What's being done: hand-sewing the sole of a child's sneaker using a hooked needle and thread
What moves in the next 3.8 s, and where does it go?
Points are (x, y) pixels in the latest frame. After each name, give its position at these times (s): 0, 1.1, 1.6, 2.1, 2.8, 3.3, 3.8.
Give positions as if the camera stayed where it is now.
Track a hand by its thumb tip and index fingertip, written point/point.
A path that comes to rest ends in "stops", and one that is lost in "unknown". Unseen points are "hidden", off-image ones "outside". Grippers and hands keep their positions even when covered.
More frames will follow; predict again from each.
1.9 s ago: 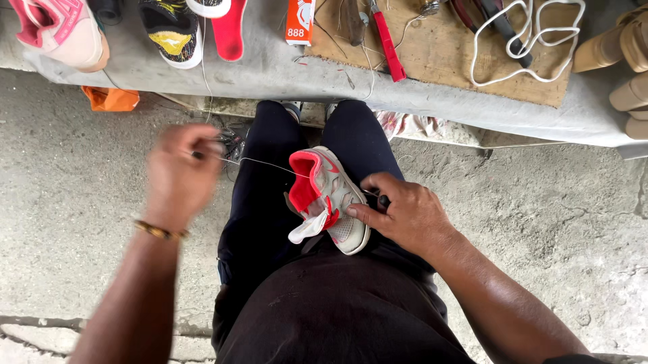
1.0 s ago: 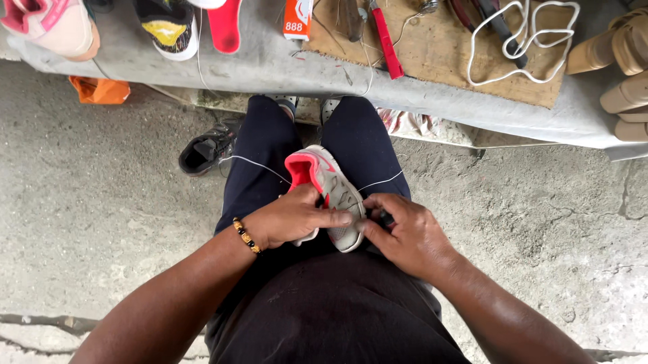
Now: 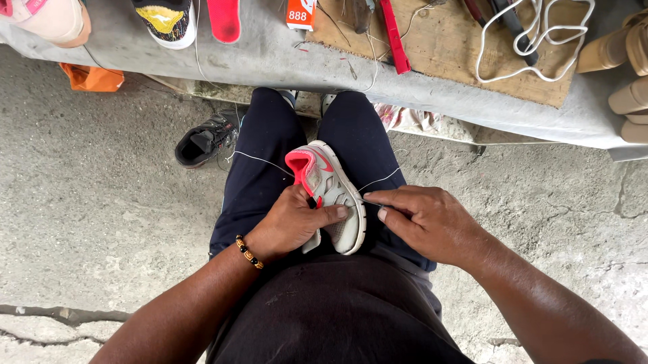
hooked needle awl with dark red handle: (385, 206) (384, 195) (384, 189) (369, 200) (361, 199) (354, 201) (389, 185)
left hand: (349, 207)/(347, 203) (347, 209)/(343, 207) (351, 206)/(344, 204) (348, 199)/(338, 204) (345, 197)/(338, 200) (345, 199)/(339, 203) (316, 187)/(308, 189)
right hand: (384, 208)/(365, 193) (383, 196)/(363, 195) (373, 201)/(369, 199) (366, 201)/(365, 200) (362, 201)/(365, 201) (357, 201)/(359, 200) (374, 197)/(372, 193)

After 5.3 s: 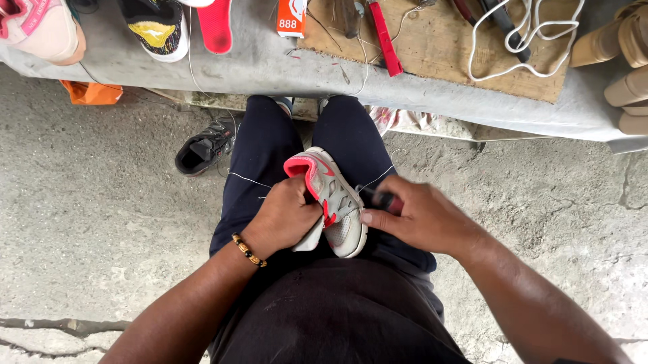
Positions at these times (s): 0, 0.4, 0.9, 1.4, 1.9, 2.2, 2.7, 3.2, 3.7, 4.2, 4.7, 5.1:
hooked needle awl with dark red handle: (384, 199) (399, 194) (387, 198) (386, 191) (436, 202) (469, 197) (432, 218) (385, 208) (441, 180) (398, 216) (390, 212) (374, 205)
white sewing thread: (253, 181) (254, 180) (288, 186) (289, 189) (289, 186) (286, 189) (246, 180) (290, 190) (263, 180) stops
left hand: (327, 203)/(329, 198) (317, 203)/(322, 199) (269, 180)/(269, 173) (269, 183)/(269, 176) (270, 178)/(266, 182) (261, 175)/(244, 194) (310, 205)/(315, 201) (297, 192)/(277, 196) (286, 158)/(274, 164) (354, 219)/(353, 214) (352, 213)/(349, 217) (351, 215)/(347, 217)
right hand: (362, 221)/(375, 203) (385, 203)/(383, 198) (376, 204)/(372, 191) (381, 195)/(375, 184) (437, 192)/(415, 191) (471, 178)/(470, 216) (427, 188)/(418, 216) (348, 212)/(374, 208) (416, 182)/(422, 164) (388, 219)/(374, 198) (386, 213)/(364, 198) (383, 207)/(371, 203)

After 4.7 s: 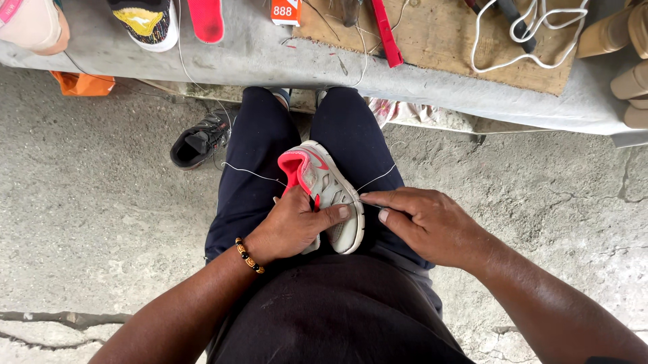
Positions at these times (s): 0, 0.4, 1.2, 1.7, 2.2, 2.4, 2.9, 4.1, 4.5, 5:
hooked needle awl with dark red handle: (387, 208) (370, 201) (378, 200) (381, 195) (370, 195) (358, 200) (359, 204) (387, 190) (388, 194) (377, 200)
white sewing thread: (259, 176) (259, 176) (259, 176) (259, 176) (259, 176) (259, 176) (259, 176) (255, 176) (287, 185) (247, 162)
left hand: (348, 210)/(345, 213) (347, 211)/(343, 213) (343, 214)/(340, 214) (343, 210)/(341, 211) (339, 201)/(333, 207) (339, 201)/(334, 206) (339, 202)/(334, 207) (279, 162)/(265, 164) (257, 187)/(258, 184) (306, 207)/(320, 202)
right hand: (382, 210)/(360, 194) (380, 203)/(368, 200) (384, 207)/(367, 207) (378, 206)/(364, 204) (362, 205)/(358, 202) (358, 203)/(357, 205) (358, 205)/(359, 204) (373, 201)/(369, 195) (372, 202)/(368, 196) (369, 202)/(364, 200)

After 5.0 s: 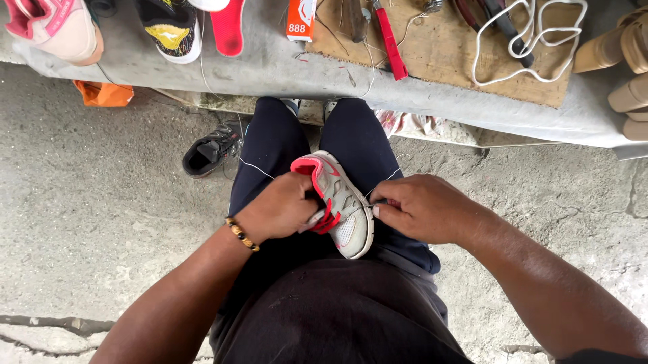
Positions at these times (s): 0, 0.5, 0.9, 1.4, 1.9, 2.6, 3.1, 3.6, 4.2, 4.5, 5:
hooked needle awl with dark red handle: (383, 203) (383, 209) (405, 197) (408, 205) (395, 200) (411, 201) (418, 203) (414, 202) (389, 213) (387, 213) (447, 201)
white sewing thread: (258, 169) (261, 177) (261, 176) (261, 178) (295, 182) (301, 175) (384, 190) (382, 195) (309, 181) (303, 178) (276, 186)
left hand: (314, 210)/(327, 207) (327, 218)/(336, 214) (334, 209)/(341, 202) (331, 204)/(334, 196) (270, 174)/(273, 168) (285, 167)/(280, 183) (303, 194)/(309, 194) (322, 202)/(316, 200) (284, 180)/(264, 190) (277, 175)/(259, 187) (321, 232)/(309, 196)
right hand: (375, 205)/(370, 204) (376, 211)/(372, 213) (374, 211)/(411, 202) (391, 214)/(393, 208) (386, 208)/(382, 193) (412, 209)/(391, 207) (401, 203)/(384, 177) (390, 203)/(386, 183) (354, 217)/(380, 213) (355, 217)/(379, 215) (415, 193)/(428, 177)

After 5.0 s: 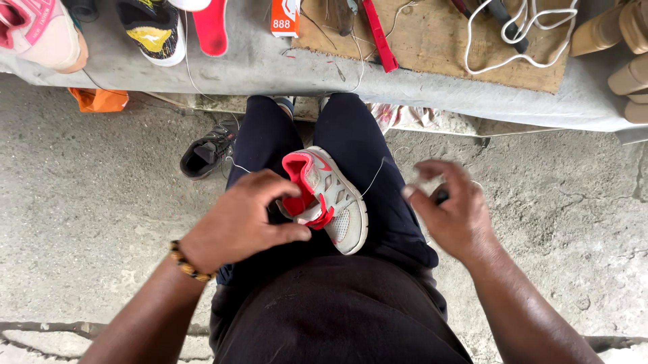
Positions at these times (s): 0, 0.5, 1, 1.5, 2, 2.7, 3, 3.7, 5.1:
hooked needle awl with dark red handle: (439, 194) (378, 211) (403, 221) (387, 217) (383, 216) (362, 211) (356, 208) (390, 208) (364, 204)
left hand: (311, 231)/(298, 195) (326, 269)/(321, 256) (358, 224)/(358, 207) (351, 211)/(347, 210) (346, 212)/(344, 212) (344, 221)/(342, 217) (341, 220)/(339, 217) (344, 218)/(343, 213) (345, 208)/(339, 215)
right hand: (406, 187)/(419, 169) (356, 224)/(360, 197) (403, 219)/(383, 204) (378, 218)/(361, 198) (380, 220)/(359, 204) (373, 216)/(373, 220) (370, 222)/(371, 219) (379, 218)/(370, 210) (352, 214)/(360, 211)

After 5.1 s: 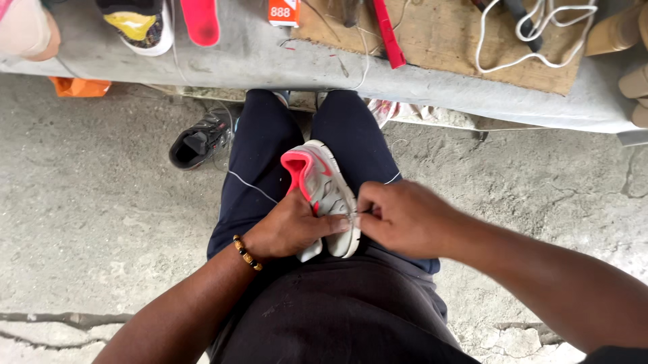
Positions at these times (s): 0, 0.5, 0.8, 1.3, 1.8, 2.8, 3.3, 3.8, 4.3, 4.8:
grey and pink child's sneaker: (323, 197) (331, 208) stops
hooked needle awl with dark red handle: (369, 212) (397, 206) (399, 209) (398, 207) (396, 208) (381, 218) (410, 208) (420, 200) (395, 207) (400, 209)
white sewing thread: (255, 187) (265, 197) (282, 212) (271, 202) (295, 179) (248, 178) (248, 178) (248, 176) (280, 184) (290, 185)
left hand: (348, 215)/(342, 223) (279, 173)/(275, 169) (287, 220)/(289, 205) (260, 174)/(259, 168) (256, 165)/(262, 165) (324, 222)/(335, 219) (330, 213)/(336, 207) (327, 210)/(335, 199) (254, 182)/(248, 162) (276, 188)/(272, 183)
right hand: (356, 223)/(364, 219) (384, 218)/(376, 210) (382, 215)/(374, 209) (382, 215)/(374, 208) (378, 216)/(371, 209) (377, 224)/(376, 219) (376, 223)/(414, 216) (405, 208)/(405, 203) (389, 221)/(385, 204) (398, 212)/(390, 200)

